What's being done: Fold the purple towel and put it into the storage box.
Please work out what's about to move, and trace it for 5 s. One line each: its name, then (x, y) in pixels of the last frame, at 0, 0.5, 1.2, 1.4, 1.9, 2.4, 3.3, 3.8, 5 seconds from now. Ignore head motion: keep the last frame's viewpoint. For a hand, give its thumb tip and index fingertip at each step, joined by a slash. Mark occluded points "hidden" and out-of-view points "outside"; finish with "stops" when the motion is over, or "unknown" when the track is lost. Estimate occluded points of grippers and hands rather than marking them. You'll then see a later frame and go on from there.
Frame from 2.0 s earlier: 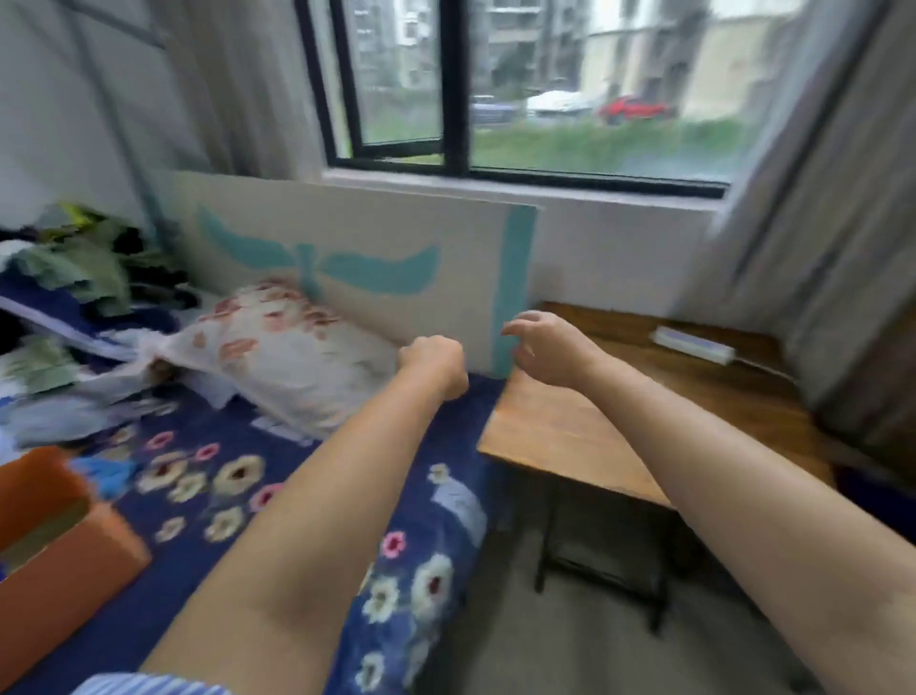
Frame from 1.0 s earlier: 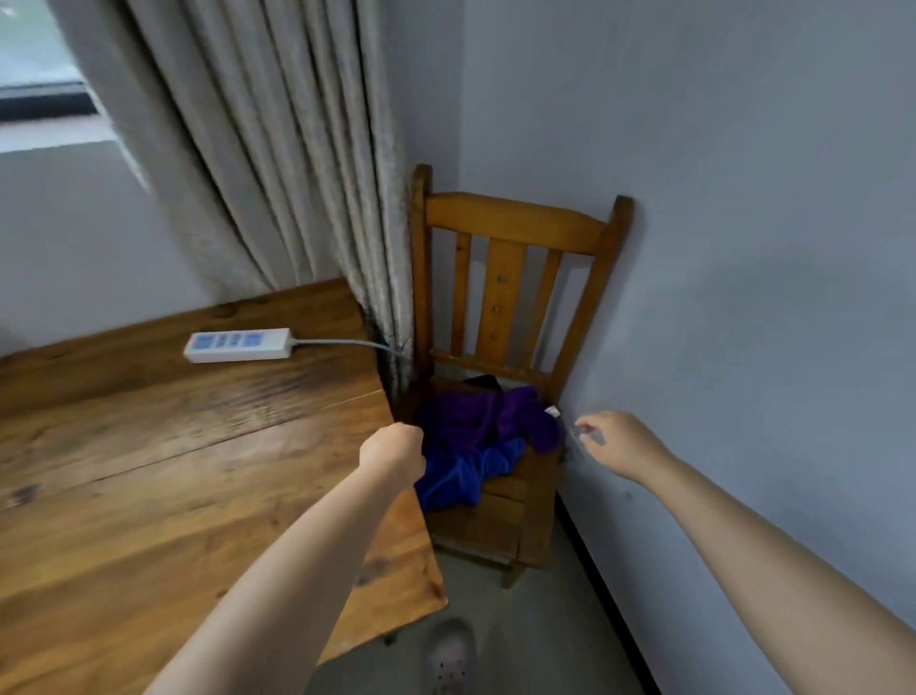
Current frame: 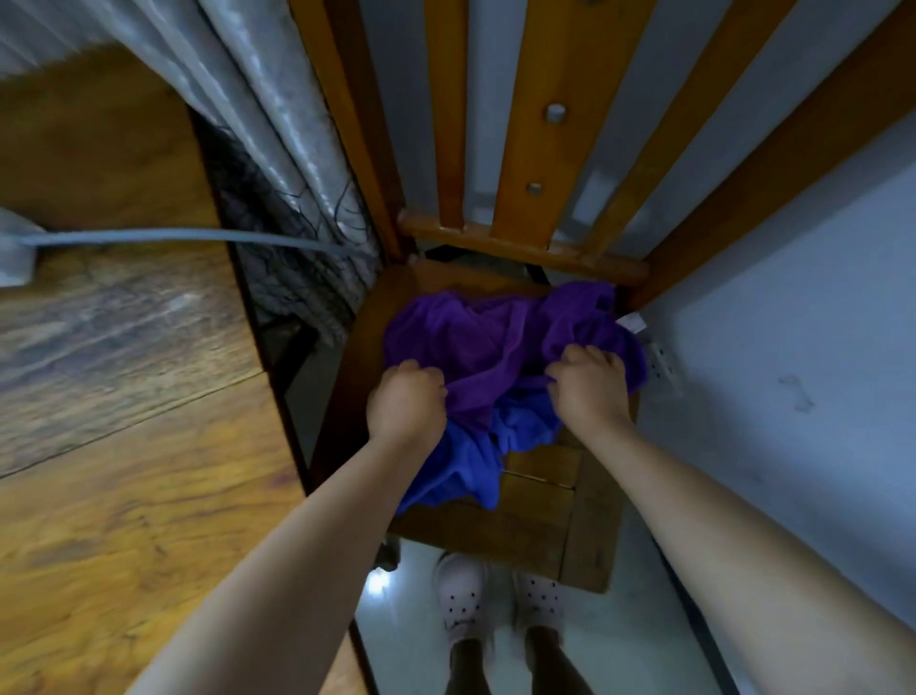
purple towel: (508, 347) (538, 253) hidden hidden outside outside outside outside outside
left hand: (436, 374)/(433, 379) (290, 116)/(315, 138) unknown
right hand: (551, 372)/(545, 368) (633, 87)/(607, 74) unknown

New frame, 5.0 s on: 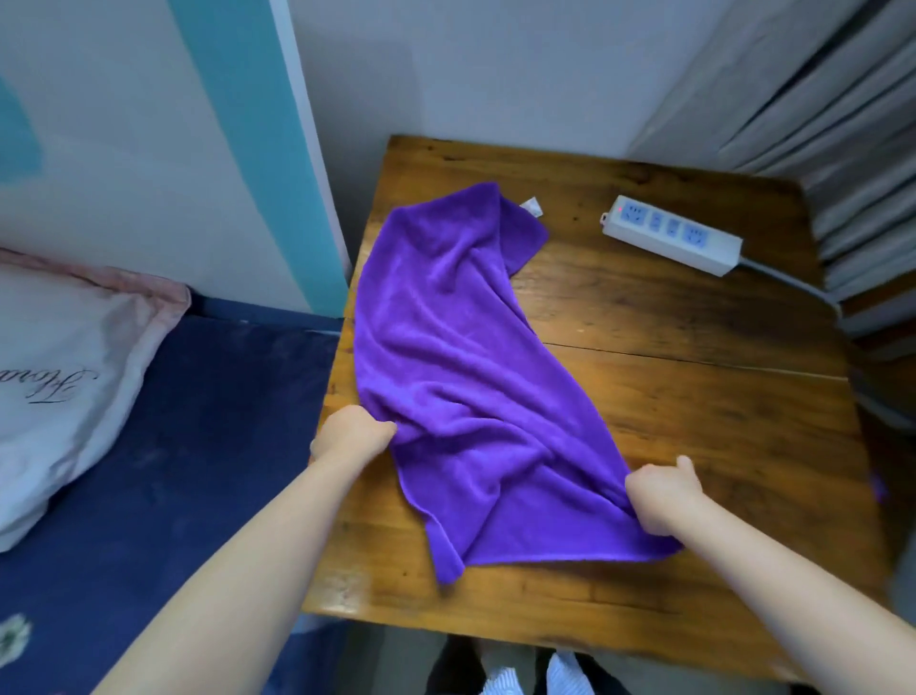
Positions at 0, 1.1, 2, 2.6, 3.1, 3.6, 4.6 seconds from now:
purple towel: (472, 401) (474, 418) (566, 120) (555, 385) (540, 433) (550, 411) (547, 416)
left hand: (383, 425)/(368, 434) (372, 408)/(365, 411) outside/(376, 4) (403, 447)/(388, 442) (398, 471)/(392, 477) (491, 278)/(491, 277) (464, 296)/(455, 298)
right hand: (645, 490)/(632, 491) (542, 345)/(545, 342) outside (732, 488)/(713, 482) (673, 508)/(668, 507) (674, 305)/(659, 299) (701, 319)/(688, 324)

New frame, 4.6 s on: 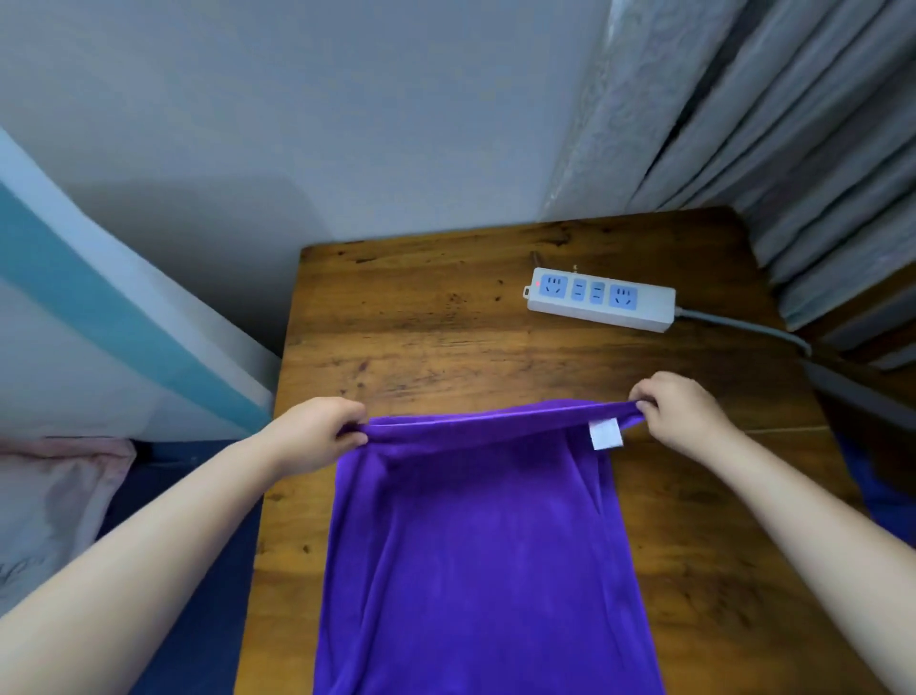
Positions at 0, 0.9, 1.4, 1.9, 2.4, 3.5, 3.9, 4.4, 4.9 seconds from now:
purple towel: (487, 545) (484, 591) (485, 576) (484, 578) (483, 587) (477, 594) (479, 593) (480, 591) (467, 548)
left hand: (366, 434)/(360, 434) (319, 450)/(326, 452) (374, 435)/(371, 438) (341, 449)/(334, 455) (320, 455)/(319, 461) (309, 474)/(306, 484) (309, 478)/(308, 483) (306, 482)/(306, 485) (254, 439)/(257, 435)
right hand: (638, 398)/(628, 401) (636, 460)/(619, 458) (581, 437)/(573, 443) (606, 438)/(600, 442) (605, 442)/(597, 447) (567, 469)/(564, 479) (567, 457)/(561, 457) (585, 433)/(576, 428) (656, 399)/(639, 391)

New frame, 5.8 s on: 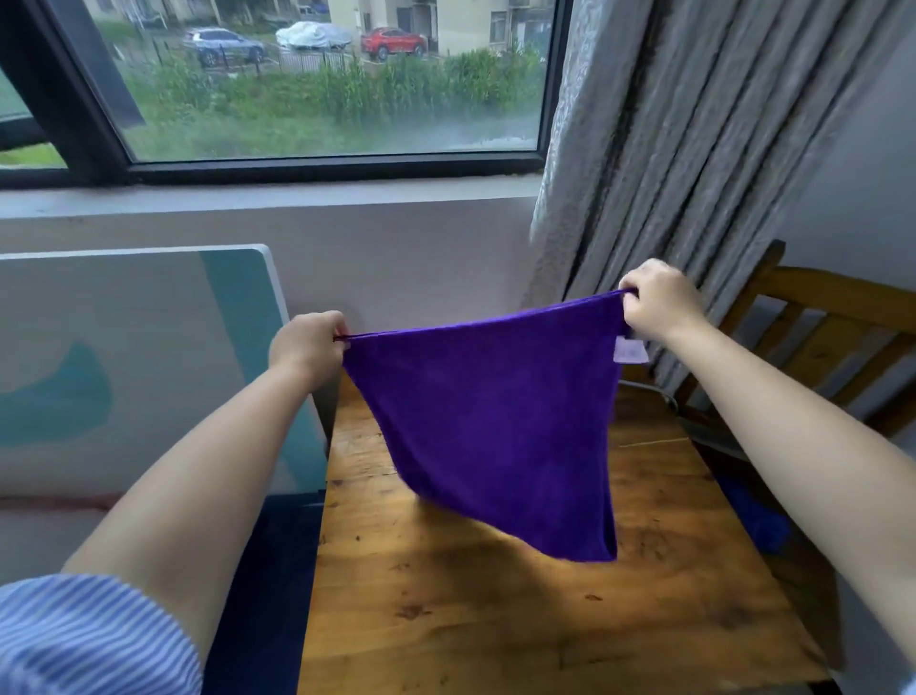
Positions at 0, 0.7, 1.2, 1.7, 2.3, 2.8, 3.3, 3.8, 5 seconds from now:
purple towel: (508, 416) (466, 299) (466, 453) (476, 556) (475, 523) (474, 531) (473, 524) (473, 524) (544, 500)
left hand: (342, 336)/(344, 332) (325, 261)/(326, 266) (343, 503)/(341, 499) (331, 641)/(344, 626) (370, 474)/(370, 474) (379, 481)/(362, 464) (414, 550)/(390, 530) (415, 549)/(404, 515) (556, 425)/(570, 420)
right hand: (630, 293)/(620, 290) (583, 227)/(575, 229) (593, 475)/(588, 484) (613, 588)/(610, 586) (563, 460)/(560, 458) (556, 457)/(559, 442) (486, 566)/(490, 559) (582, 559)/(600, 545) (630, 471)/(632, 465)

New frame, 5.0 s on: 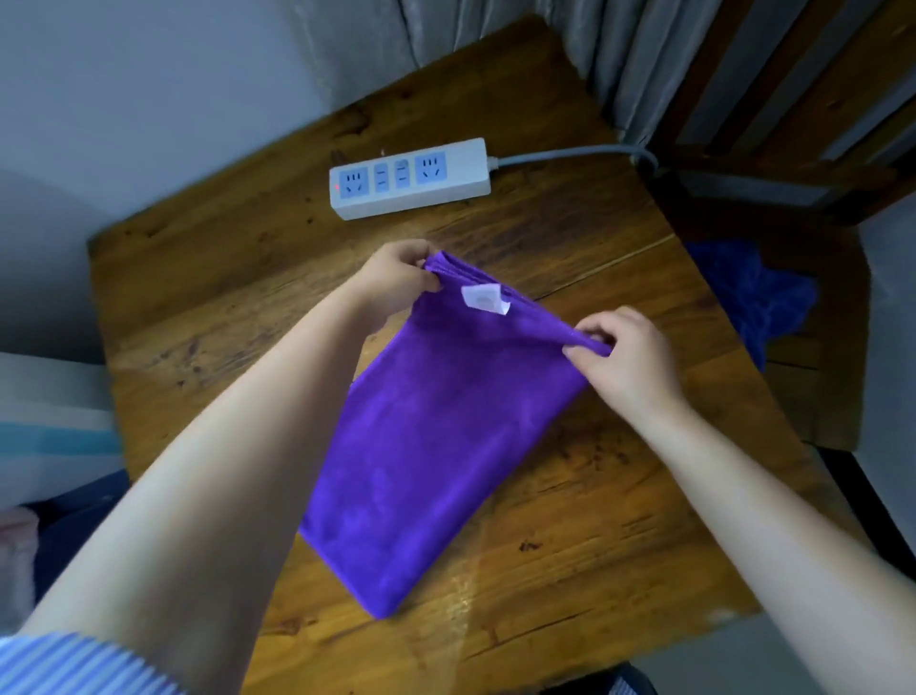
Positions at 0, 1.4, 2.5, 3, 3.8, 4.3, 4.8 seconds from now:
purple towel: (437, 423) (385, 481) (354, 504) (365, 493) (354, 490) (347, 483) outside
left hand: (431, 292)/(449, 281) (249, 496)/(280, 478) (285, 512)/(265, 528) (260, 534)/(252, 514) (371, 575)/(380, 535) (399, 608)/(383, 596) outside
right hand: (567, 343)/(571, 327) (386, 624)/(372, 612) (377, 614)/(380, 592) (414, 651)/(384, 635) (508, 506)/(445, 480) (476, 509)/(455, 503) outside

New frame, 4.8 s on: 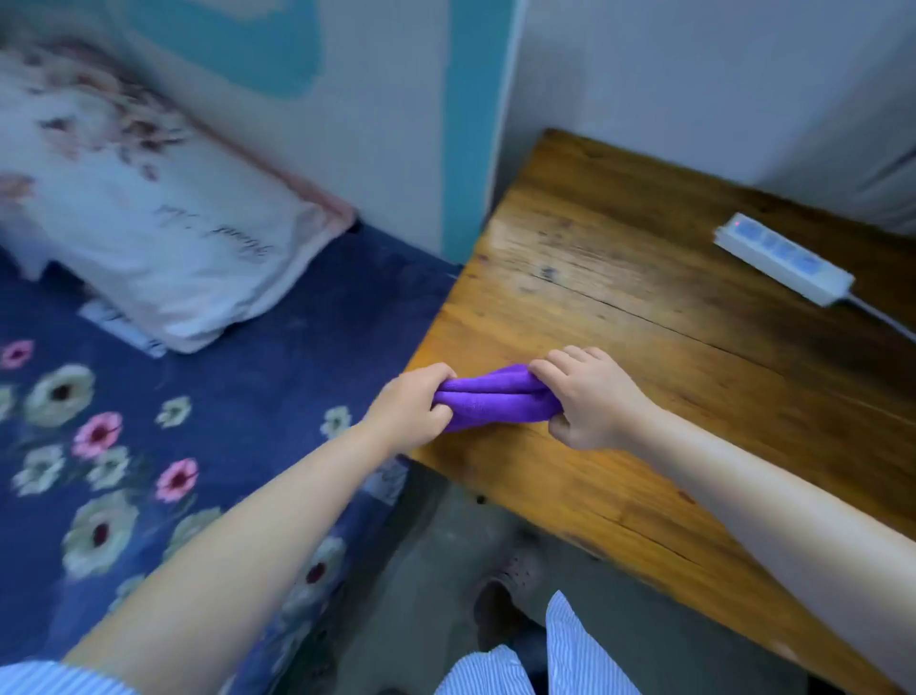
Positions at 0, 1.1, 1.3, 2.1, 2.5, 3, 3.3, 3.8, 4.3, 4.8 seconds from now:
purple towel: (495, 397) outside outside outside outside outside outside outside stops
left hand: (445, 402)/(454, 395) outside outside outside outside outside outside outside outside unknown
right hand: (550, 423)/(538, 378) outside outside outside outside outside outside outside outside unknown

